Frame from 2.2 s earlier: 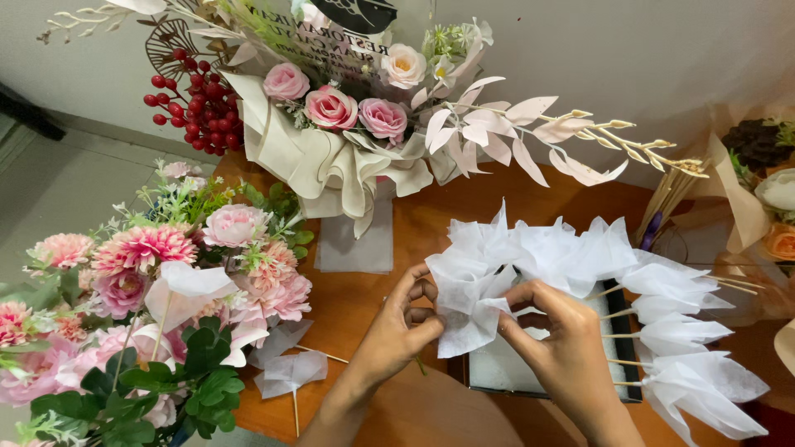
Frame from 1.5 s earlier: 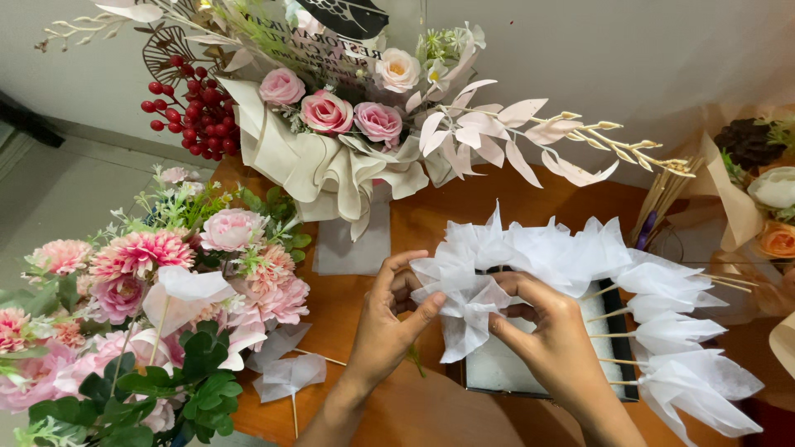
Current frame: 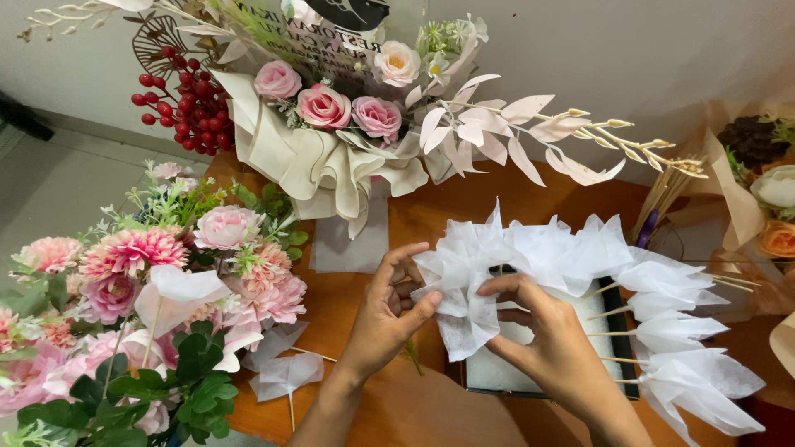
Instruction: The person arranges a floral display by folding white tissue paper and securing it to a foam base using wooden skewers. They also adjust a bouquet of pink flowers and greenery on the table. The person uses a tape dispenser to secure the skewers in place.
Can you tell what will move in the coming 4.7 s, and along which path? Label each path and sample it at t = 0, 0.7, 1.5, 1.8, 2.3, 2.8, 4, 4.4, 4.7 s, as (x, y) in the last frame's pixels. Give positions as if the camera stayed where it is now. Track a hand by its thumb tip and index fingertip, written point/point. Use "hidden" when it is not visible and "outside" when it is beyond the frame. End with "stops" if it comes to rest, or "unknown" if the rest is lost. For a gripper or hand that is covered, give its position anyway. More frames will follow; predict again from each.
white tissue flower on skewer: (288, 376) (288, 376) (288, 376) (288, 376) (288, 376) (285, 375) (619, 364) (541, 327) (503, 355)
left hand: (440, 295)/(429, 249) (437, 296)/(426, 248) (385, 287)/(379, 243) (265, 303)/(251, 265) (150, 360)/(119, 327) (33, 409)/outside outside/(517, 434) (441, 357)/(471, 335) (447, 346)/(469, 336)
right hand: (489, 337)/(479, 298) (485, 326)/(499, 285) (520, 328)/(519, 326) (541, 357)/(556, 349) (344, 390)/(337, 390) (312, 427)/(308, 418) (637, 363)/(589, 355) (536, 352)/(540, 333) (509, 353)/(496, 336)

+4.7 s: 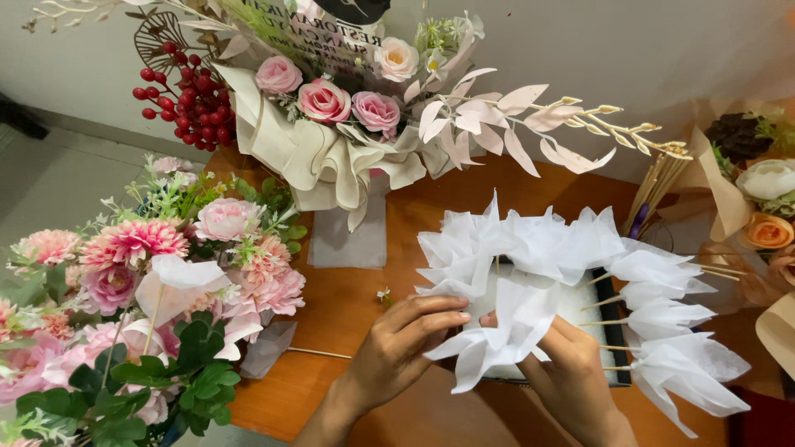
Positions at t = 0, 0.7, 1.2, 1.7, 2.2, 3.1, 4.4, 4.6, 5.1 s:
white tissue flower on skewer: (499, 335) (468, 327) (452, 308) (465, 302) (470, 312) (483, 324) (477, 316) (475, 318) (466, 314)
left hand: (444, 330)/(466, 319) (441, 320)/(447, 316) (427, 302)/(443, 300) (413, 324)/(451, 308) (428, 327)/(447, 315) (411, 315)/(444, 309) (436, 320)/(431, 310) (431, 319)/(420, 316) (422, 326)/(417, 319)
right hand: (504, 339)/(492, 322) (496, 326)/(483, 330) (480, 329)/(486, 333) (492, 326)/(503, 341) (488, 332)/(495, 337) (499, 339)/(478, 318) (488, 337)/(481, 326) (484, 333)/(495, 330) (487, 330)/(501, 339)

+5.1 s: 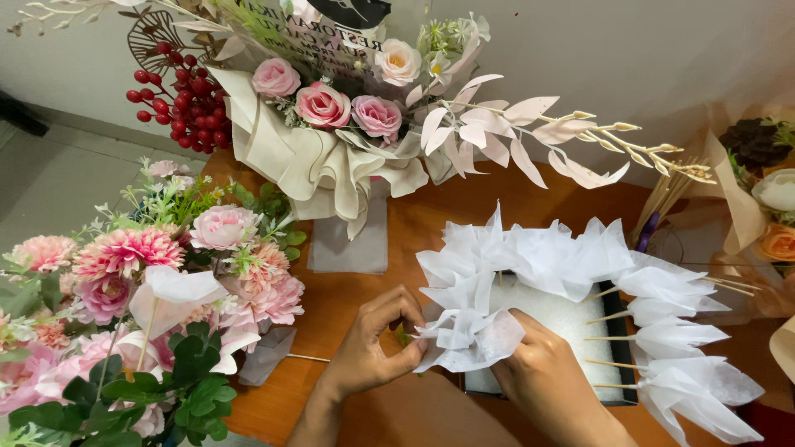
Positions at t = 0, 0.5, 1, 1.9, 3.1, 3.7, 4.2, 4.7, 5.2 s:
white tissue flower on skewer: (470, 338) (473, 337) (474, 338) (475, 337) (478, 340) (472, 338) (475, 332) (481, 336) (478, 323)
left hand: (423, 342)/(419, 335) (439, 355)/(422, 339) (441, 335)/(417, 334) (442, 388)/(422, 344) (467, 376)/(433, 312) (459, 361)/(460, 345) (462, 365)/(464, 348) (446, 352)/(445, 351) (199, 346)/(193, 346)
right hand: (491, 343)/(505, 353) (490, 344)/(505, 354) (488, 343)/(503, 345) (520, 350)/(515, 345) (499, 366)/(512, 331) (454, 364)/(477, 328) (468, 353)/(482, 329) (530, 349)/(531, 337) outside

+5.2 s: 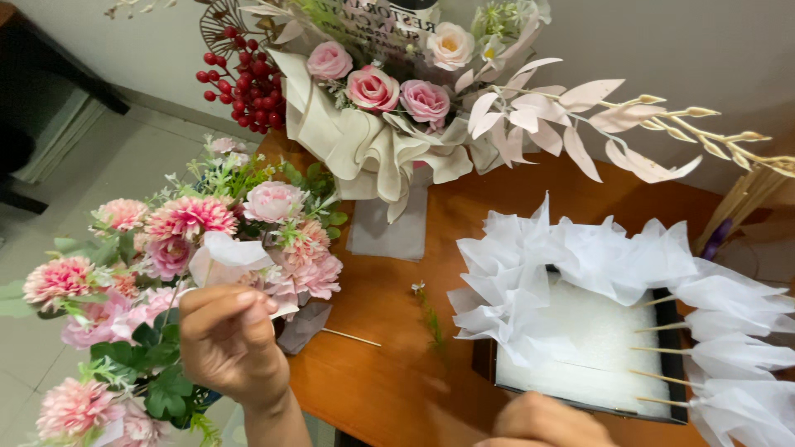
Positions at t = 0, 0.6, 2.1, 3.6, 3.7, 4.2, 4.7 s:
white tissue flower on skewer: (306, 325) (304, 326) (555, 411) (479, 358) (474, 356) (477, 353) (485, 336)
left hand: (251, 302)/(246, 302) (195, 322)/(194, 322) (491, 359)/(514, 343) (500, 363)/(510, 340) (503, 364)/(513, 339) (507, 365)/(513, 336) (516, 366)/(497, 355)
right hand: outside (369, 343)/(367, 344) (539, 391)/(533, 379) (525, 355)/(520, 358) (526, 356)/(522, 365) (523, 359)/(518, 354) (517, 359)/(528, 372)

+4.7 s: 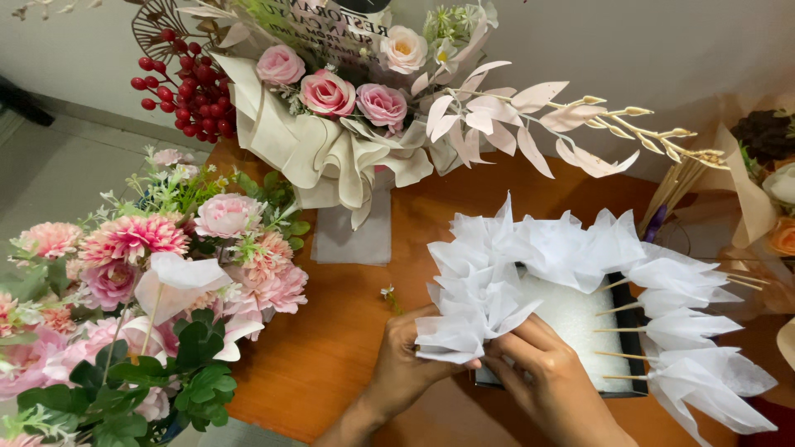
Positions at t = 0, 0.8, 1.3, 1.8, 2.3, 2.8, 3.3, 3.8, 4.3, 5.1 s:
white tissue flower on skewer: (452, 335) (454, 335) (462, 341) (461, 353) (464, 348) (473, 345) stops
white tissue flower on skewer: (174, 284) (174, 284) (174, 284) (174, 284) (174, 284) (174, 284) (174, 284) (171, 282) (211, 242) (399, 344)
left hand: (484, 362)/(465, 352) (474, 357)/(454, 344) (455, 371)/(462, 333) (445, 329)/(446, 345) (428, 313)/(422, 320) (173, 390)/(201, 362) outside outside outside (412, 383)/(413, 350)
right hand: (485, 354)/(496, 365) (486, 368)/(489, 352) (490, 357)/(494, 353) (496, 350)/(495, 346) (518, 347)/(519, 347) (557, 397)/(551, 372) outside (129, 365)/(104, 329) (166, 356)/(130, 323) (414, 414)/(388, 425)

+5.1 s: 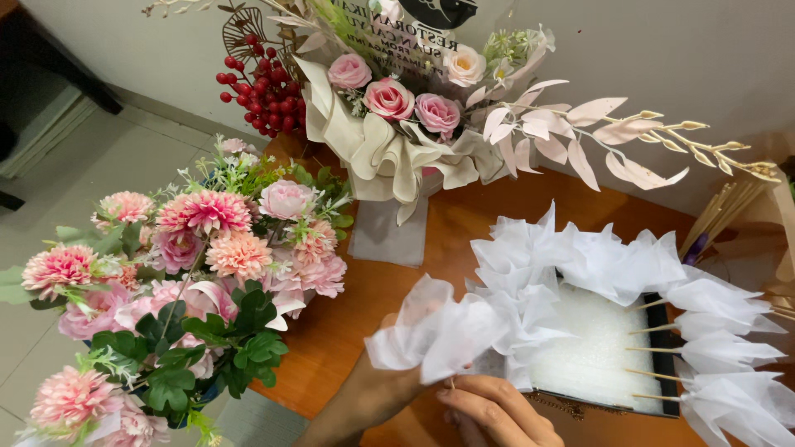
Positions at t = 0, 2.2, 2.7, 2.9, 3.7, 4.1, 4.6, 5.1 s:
white tissue flower on skewer: (437, 333) (486, 430) (620, 418) (570, 394) (570, 442) (581, 427) (538, 420) (519, 409)
left hand: (459, 358)/(458, 332) (471, 408)/(537, 364) (520, 368)/(523, 370) (505, 353)/(506, 358) (504, 357)/(514, 364) (493, 348)/(513, 359) (495, 346)/(509, 358) (494, 340)/(508, 358)
right hand: (457, 389)/(434, 396) outside/(514, 439) (599, 402)/(557, 375) (559, 399)/(565, 364) (562, 402)/(546, 383) (561, 396)/(546, 374) (552, 371)/(538, 366) (541, 366)/(554, 380)

